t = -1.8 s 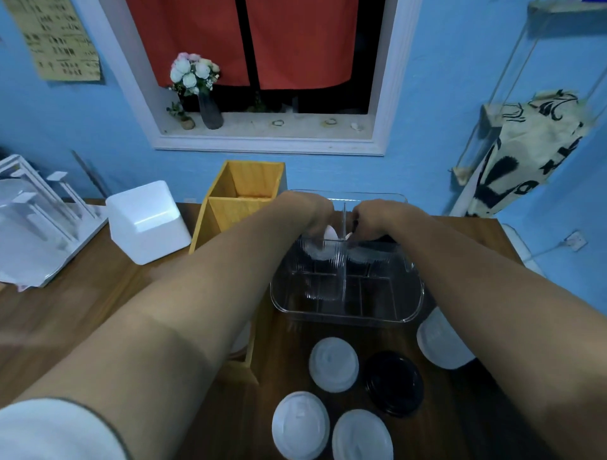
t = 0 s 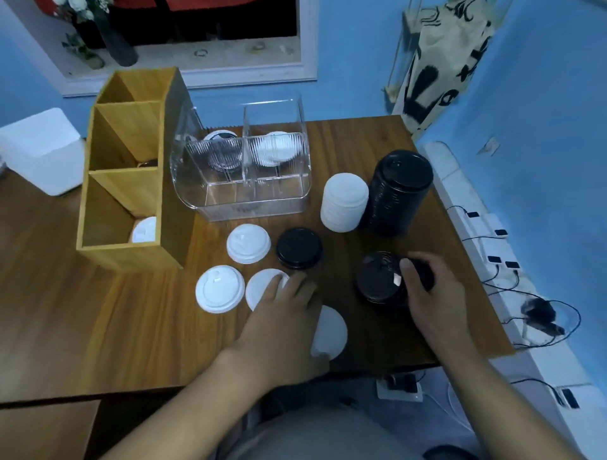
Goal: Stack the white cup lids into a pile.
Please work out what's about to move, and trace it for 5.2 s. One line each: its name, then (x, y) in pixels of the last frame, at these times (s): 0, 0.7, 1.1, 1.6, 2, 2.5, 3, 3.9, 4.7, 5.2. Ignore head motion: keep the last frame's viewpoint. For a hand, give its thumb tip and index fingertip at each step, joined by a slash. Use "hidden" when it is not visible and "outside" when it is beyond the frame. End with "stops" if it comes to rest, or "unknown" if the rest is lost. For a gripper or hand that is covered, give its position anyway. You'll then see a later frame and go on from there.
white cup lid: (220, 288) (220, 288) (220, 288) (220, 288) (220, 288) (220, 288) (220, 288) (219, 283) (222, 280) (268, 290)
white cup lid: (267, 288) (267, 288) (271, 292) (267, 307) (266, 317) (273, 324) (271, 329) (252, 312) (224, 316) (244, 311)
white cup lid: (324, 332) (321, 328) (321, 328) (314, 321) (316, 326) (281, 323) (275, 326) (253, 308) (225, 312) (244, 308)
black cup lid: (380, 278) (348, 270) (333, 268) stops
black cup lid: (403, 278) (403, 299) (388, 303) (376, 298) stops
left hand: (326, 362)/(315, 307) (359, 286)/(359, 242) (273, 303)/(265, 271) (261, 332)/(251, 298) (258, 343)/(257, 289) (278, 347)/(272, 291) (273, 349)/(272, 295) (223, 302)/(207, 258) (236, 302)/(213, 252) (258, 340)/(236, 274)
right hand: (406, 262)/(405, 256) (390, 320)/(402, 270) (377, 317)/(384, 283) (323, 343)/(317, 318) (306, 355)/(312, 314) (272, 353)/(274, 307) (262, 345)/(261, 312) (241, 328)/(252, 294) (216, 307)/(233, 247) (270, 323)/(257, 262)

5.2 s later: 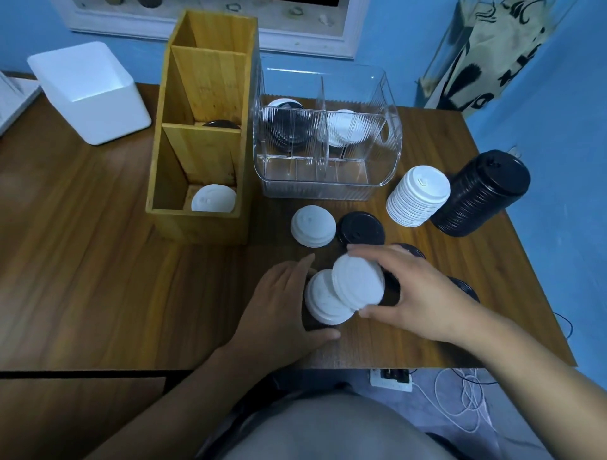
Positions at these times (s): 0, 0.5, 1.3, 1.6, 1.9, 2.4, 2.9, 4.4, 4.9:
white cup lid: (313, 226) (313, 226) (313, 226) (316, 222) (298, 274) (297, 274) (363, 298) (423, 178) (423, 181)
white cup lid: (358, 281) (341, 302) (292, 278) (291, 277) (288, 279) (289, 281) (360, 302) hidden hidden
white cup lid: (328, 300) (335, 306) (287, 284) (285, 282) hidden hidden hidden hidden hidden
white cup lid: (328, 296) (337, 304) (288, 282) (287, 280) hidden hidden hidden hidden hidden
left hand: (341, 331)/(314, 259) (338, 331)/(320, 268) (294, 303)/(280, 250) (293, 303)/(279, 248) (293, 304)/(278, 250) (293, 307)/(278, 256) (336, 305)/(326, 257) (422, 219)/(400, 195) (419, 224)/(398, 197)
right hand: (359, 315)/(349, 251) (339, 325)/(324, 273) (308, 248)/(315, 207) (305, 241)/(309, 202) (288, 298)/(283, 252) (286, 304)/(278, 258) (356, 321)/(346, 269) (426, 200)/(418, 159) (423, 205)/(415, 160)

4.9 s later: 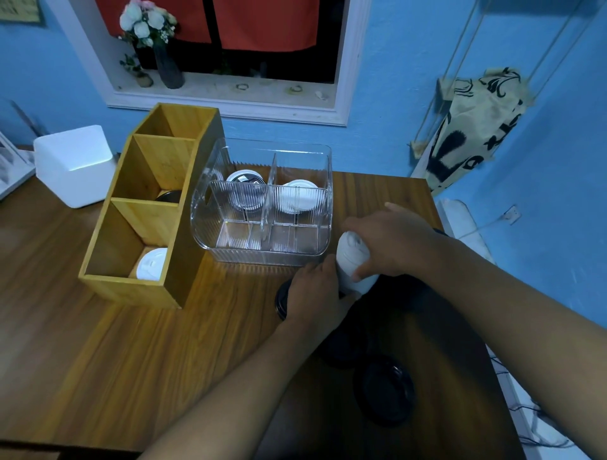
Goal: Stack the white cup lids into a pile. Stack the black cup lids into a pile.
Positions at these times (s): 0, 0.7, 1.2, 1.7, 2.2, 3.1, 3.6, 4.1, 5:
white cup lid: (356, 252) (369, 244) stops
black cup lid: (289, 300) (300, 304) (248, 360) (249, 398) (248, 392) (237, 396) (244, 399) (247, 395) (245, 394)
black cup lid: (342, 343) (342, 343) (342, 343) (342, 343) (342, 343) (342, 343) (342, 343) (316, 351) (264, 388)
black cup lid: (384, 390) (378, 379) (361, 399) (321, 428) (317, 415) (259, 395) (256, 394) stops
left hand: (358, 294)/(339, 266) (303, 327)/(295, 277) (249, 395)/(249, 329) (239, 434)/(260, 357) (243, 429)/(247, 351) (242, 433)/(249, 351) (245, 427)/(250, 357) (245, 422)/(247, 354) (243, 429)/(242, 342)
right hand: (349, 278)/(346, 233) (354, 399)/(366, 337) (333, 425)/(356, 362) outside/(314, 388) outside/(318, 376) (250, 430)/(253, 375) (257, 404)/(262, 363) (295, 377)/(301, 323) (254, 426)/(235, 361)

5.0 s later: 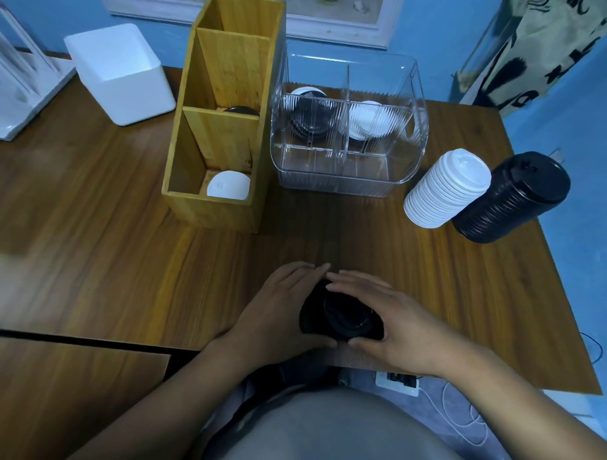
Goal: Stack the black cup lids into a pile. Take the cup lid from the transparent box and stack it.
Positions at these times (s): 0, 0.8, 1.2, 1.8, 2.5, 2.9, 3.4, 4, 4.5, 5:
black cup lid: (337, 312) (328, 313) (334, 311) (338, 311) (342, 311) (434, 298) hidden hidden hidden hidden
black cup lid: (352, 308) (345, 312) (369, 299) (352, 311) (348, 308) (441, 297) (505, 285) hidden hidden hidden
black cup lid: (341, 310) (333, 312) (339, 308) (344, 311) (344, 310) (437, 298) hidden hidden hidden hidden
left hand: (341, 341)/(326, 267) (334, 336)/(326, 266) (341, 337)/(331, 274) (340, 333)/(328, 269) (341, 329)/(329, 272) (427, 314)/(414, 266) (443, 291)/(428, 237) (332, 80)/(326, 59) (336, 97)/(323, 87) (327, 103)/(321, 93)
right hand: (349, 339)/(330, 282) (335, 342)/(325, 279) (353, 327)/(356, 265) (341, 344)/(331, 281) (336, 335)/(334, 278) (429, 320)/(428, 275) (489, 295)/(480, 257) (388, 84)/(381, 73) (351, 105)/(359, 102) (356, 106)/(357, 102)

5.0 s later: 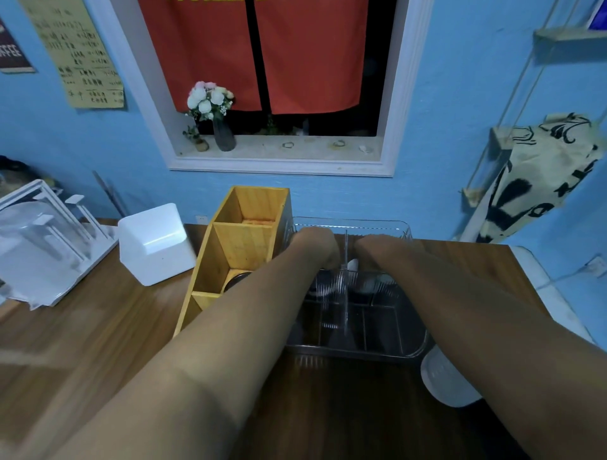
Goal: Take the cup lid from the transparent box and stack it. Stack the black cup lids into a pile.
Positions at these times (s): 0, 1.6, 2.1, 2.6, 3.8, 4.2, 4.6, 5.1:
black cup lid: hidden outside outside (383, 447) (343, 426) (345, 422) (345, 430) (349, 416)
right hand: (357, 262)/(359, 254) outside outside outside outside/(398, 389) outside/(434, 447) outside/(335, 405) (342, 445)/(334, 378)

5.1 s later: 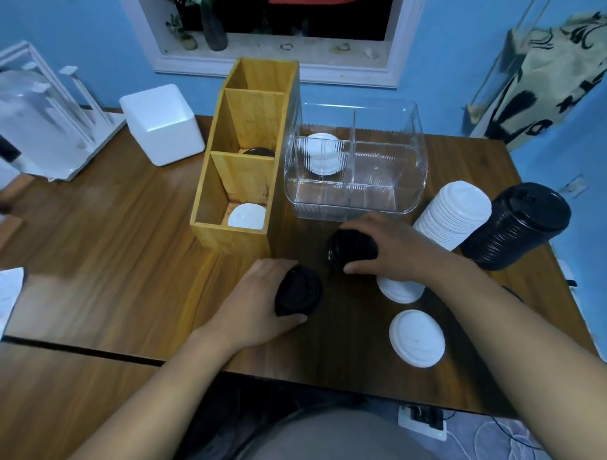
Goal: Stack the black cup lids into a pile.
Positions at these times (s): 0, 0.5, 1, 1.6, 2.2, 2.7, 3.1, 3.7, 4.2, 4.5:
black cup lid: (298, 290) (295, 290) (300, 293) (303, 292) (307, 298) (300, 300) (301, 304) (308, 302) (330, 284) (329, 284)
black cup lid: (351, 250) (332, 267) (341, 260) (336, 259) (336, 261) (313, 294) (309, 300) (313, 299) (332, 280) (331, 279)
white cup lid: (400, 284) (400, 284) (400, 284) (400, 284) (400, 284) (400, 284) (400, 284) (400, 284) (403, 278) (434, 293)
left hand: (307, 318)/(298, 261) (302, 316)/(286, 254) (298, 316)/(305, 262) (303, 319)/(294, 261) (308, 326)/(294, 268) (313, 325)/(293, 265) (306, 323)/(297, 274) (307, 320)/(300, 277) (339, 305)/(329, 253) (406, 356)/(396, 305)
right hand: (345, 267)/(340, 226) (325, 281)/(324, 238) (328, 274)/(336, 235) (340, 279)/(327, 235) (332, 284)/(322, 237) (308, 325)/(295, 272) (304, 329)/(295, 270) (303, 319)/(296, 268) (395, 300)/(391, 253) (425, 323)/(428, 259)

